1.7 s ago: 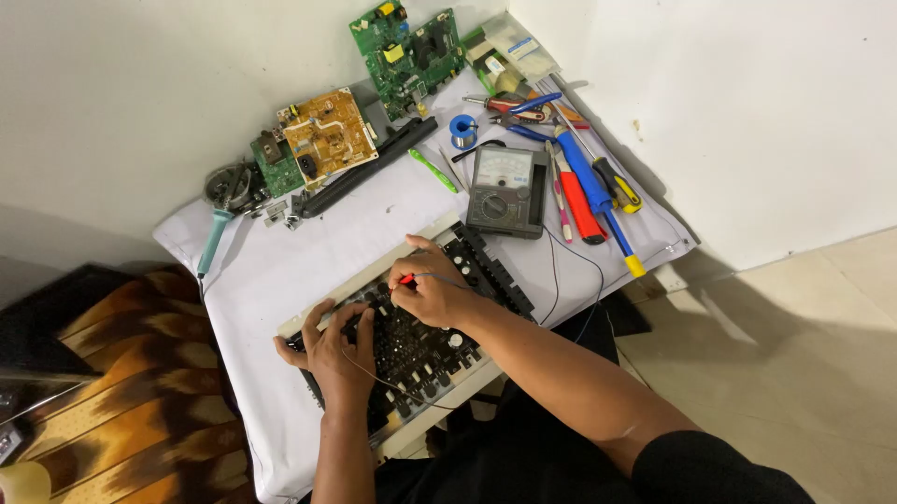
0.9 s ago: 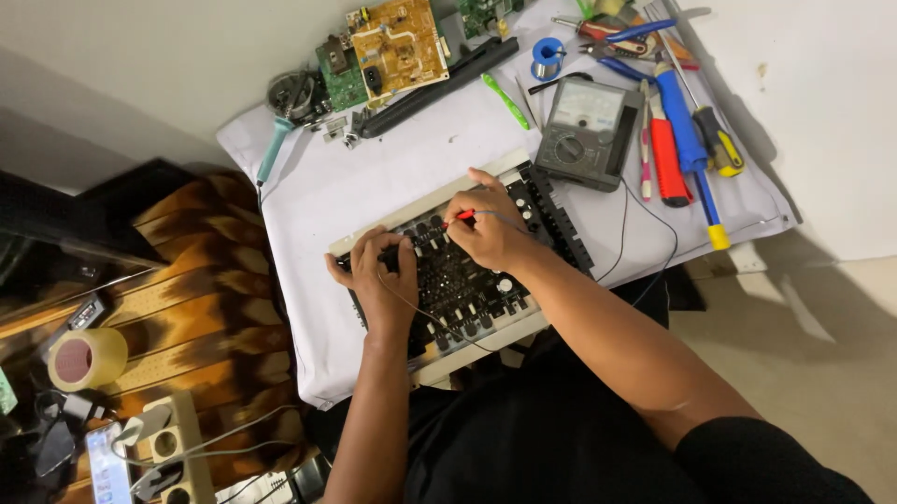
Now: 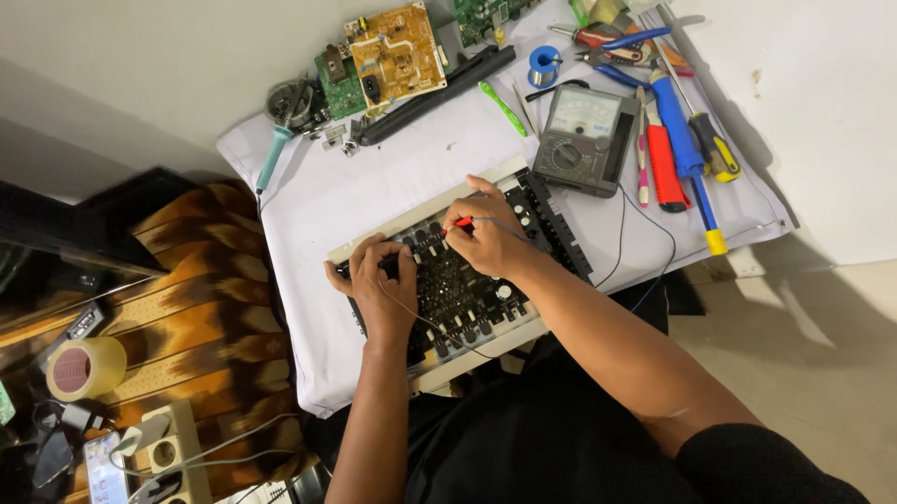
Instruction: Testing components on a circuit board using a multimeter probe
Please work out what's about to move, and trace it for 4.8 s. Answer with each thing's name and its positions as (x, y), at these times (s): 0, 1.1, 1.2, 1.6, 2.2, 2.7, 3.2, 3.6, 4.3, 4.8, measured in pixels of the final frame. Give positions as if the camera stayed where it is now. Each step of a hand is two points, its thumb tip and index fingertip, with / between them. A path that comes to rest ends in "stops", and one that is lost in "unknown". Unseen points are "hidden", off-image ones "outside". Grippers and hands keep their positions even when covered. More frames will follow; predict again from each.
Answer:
red multimeter probe: (461, 223) (453, 232) (453, 231) (468, 226) (523, 293) (505, 300) (575, 230) (586, 223) (490, 305) (480, 336)
black multimeter probe: (390, 263) (390, 263) (390, 262) (396, 264) (394, 287) (403, 352) (392, 348) (375, 345) (402, 345) (407, 357)
black amplifier circuit board in metal chassis: (460, 281) (460, 281) (460, 281) (460, 281) (460, 281) (460, 281) (446, 273) (448, 271) (438, 285) (438, 285)
left hand: (403, 247)/(398, 254) (405, 248)/(401, 253) (406, 248)/(402, 253) (412, 253)/(404, 257) (419, 268)/(412, 268) (418, 338)/(413, 337) (410, 335)/(406, 332) (391, 336)/(386, 334) (420, 328)/(414, 329) (422, 340)/(416, 341)
right hand: (449, 228)/(450, 231) (441, 237)/(440, 234) (441, 237)/(440, 234) (457, 230)/(454, 228) (504, 302)/(503, 290) (492, 303)/(492, 302) (569, 236)/(558, 228) (550, 236)/(568, 206) (483, 310)/(468, 302) (467, 339)/(462, 335)

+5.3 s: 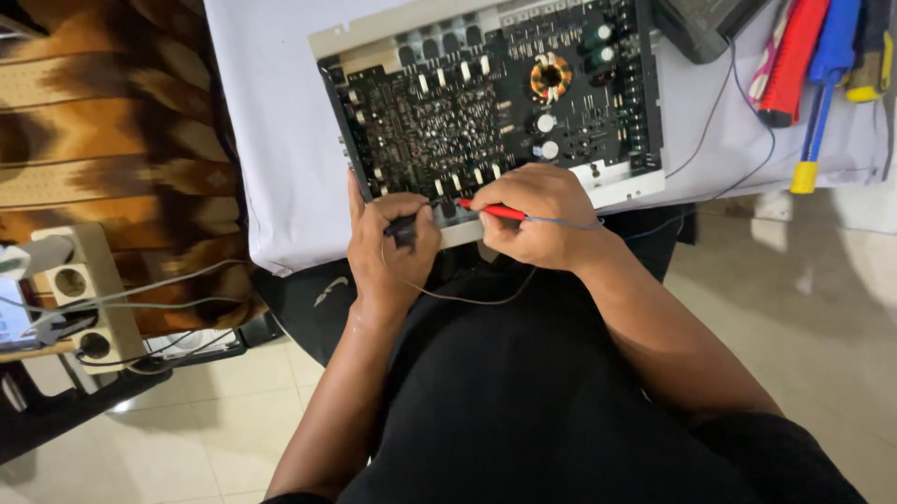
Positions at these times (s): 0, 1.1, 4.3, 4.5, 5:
red multimeter probe: (495, 210) (492, 202) hidden (519, 156) (501, 192)
left hand: (426, 206)/(416, 211) (432, 220)/(443, 219) (403, 155)/(406, 126) (432, 192)/(439, 184) (427, 199)/(417, 197)

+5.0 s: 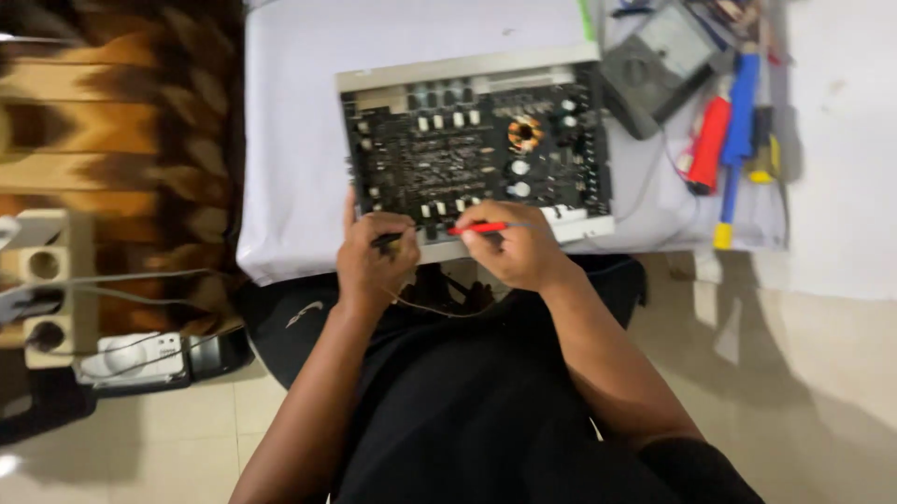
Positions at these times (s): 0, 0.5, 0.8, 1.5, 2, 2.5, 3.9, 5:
black multimeter probe: (388, 239) (389, 240) (392, 239) (394, 242) (391, 238) (420, 244) stops
left hand: (415, 231)/(407, 228) (415, 232)/(409, 228) (412, 227)/(407, 230) (416, 232)/(408, 233) (417, 234)/(413, 230) (443, 239)/(430, 228) (435, 229)/(427, 226) (437, 226)/(430, 225)
right hand: (463, 233)/(461, 223) (456, 231)/(454, 224) (453, 231)/(451, 223) (456, 234)/(453, 223) (457, 233)/(452, 226) (447, 239)/(436, 225) (477, 220)/(474, 217) (470, 226)/(471, 224)

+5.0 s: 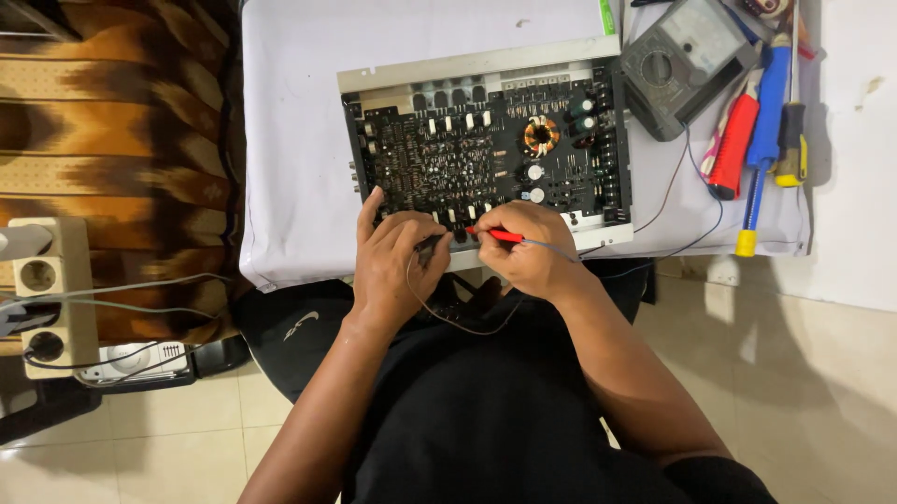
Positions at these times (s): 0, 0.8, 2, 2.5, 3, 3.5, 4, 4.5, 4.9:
red multimeter probe: (498, 235) (498, 235) (524, 226) (518, 228) (517, 227) (518, 228) (520, 228) (551, 223) (537, 226)
black multimeter probe: (428, 245) (429, 242) (443, 236) (445, 242) stops
left hand: (448, 231)/(440, 231) (450, 235)/(444, 233) (470, 229)/(460, 223) stops
right hand: (482, 230)/(484, 228) (484, 234)/(484, 231) (510, 225)/(512, 225) (508, 225)/(505, 227) (506, 225)/(506, 226) (503, 226)/(507, 224) (509, 227)/(509, 227) (531, 221)/(531, 219) (522, 223)/(521, 222)

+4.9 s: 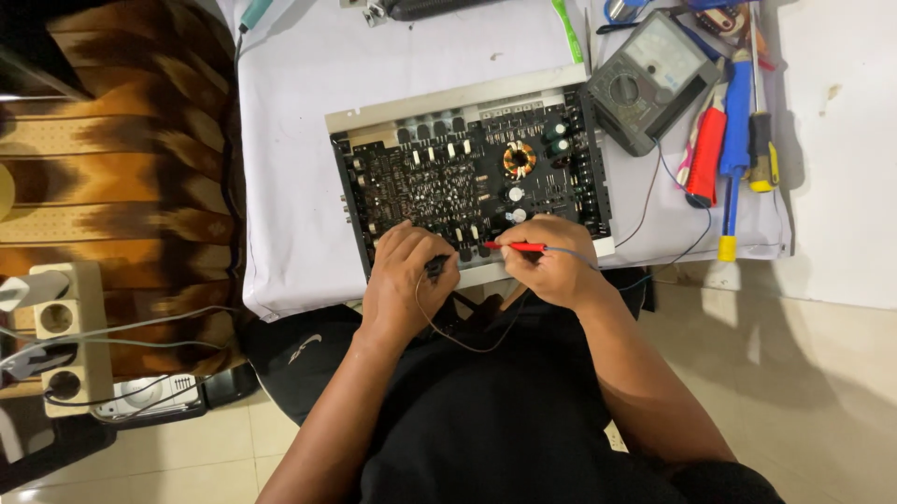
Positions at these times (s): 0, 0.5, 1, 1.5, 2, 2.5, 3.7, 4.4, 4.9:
black multimeter probe: (436, 265) (437, 266) (438, 263) (438, 262) (438, 263) (452, 263) stops
left hand: (454, 253)/(449, 251) (455, 251)/(449, 252) (459, 252)/(452, 248) (460, 252)/(452, 249) (460, 253)/(452, 250) (474, 258)/(470, 244) stops

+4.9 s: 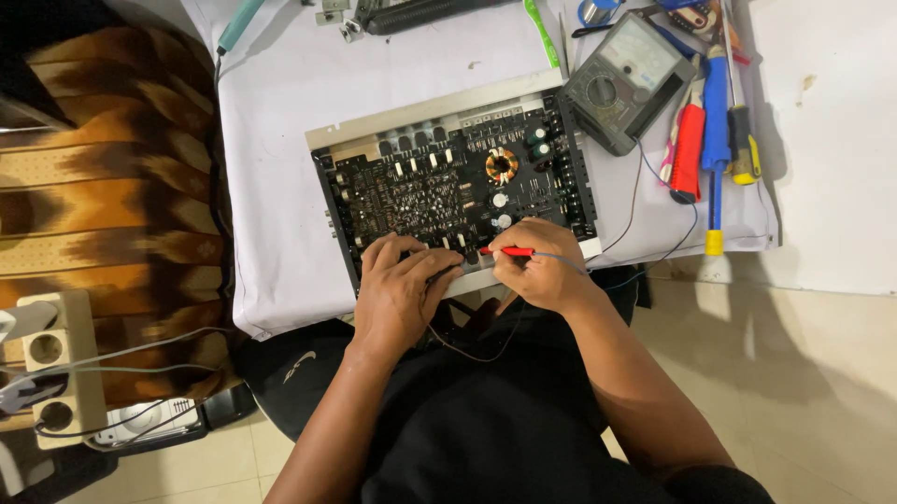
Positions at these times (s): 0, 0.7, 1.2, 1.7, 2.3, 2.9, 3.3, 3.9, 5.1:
red multimeter probe: (509, 252) (519, 240) (520, 230) (503, 221) (497, 216) (498, 217) (501, 218) (499, 216) (504, 222)
black multimeter probe: (439, 276) (434, 237) (434, 221) (441, 215) (443, 218) (444, 217) (444, 218) (442, 218) (436, 226)
left hand: (461, 267)/(458, 256) (454, 234)/(451, 220) (450, 219)/(450, 201) (450, 217)/(450, 194) (455, 216)/(453, 194) (454, 217)/(455, 192) (455, 218)/(455, 193) (451, 218)/(453, 193) (450, 221)/(455, 203)
right hand: (497, 248)/(498, 253) (506, 242)/(507, 238) (506, 226)/(498, 221) (502, 225)/(492, 210) (498, 226)/(485, 209) (498, 226)/(486, 209) stops

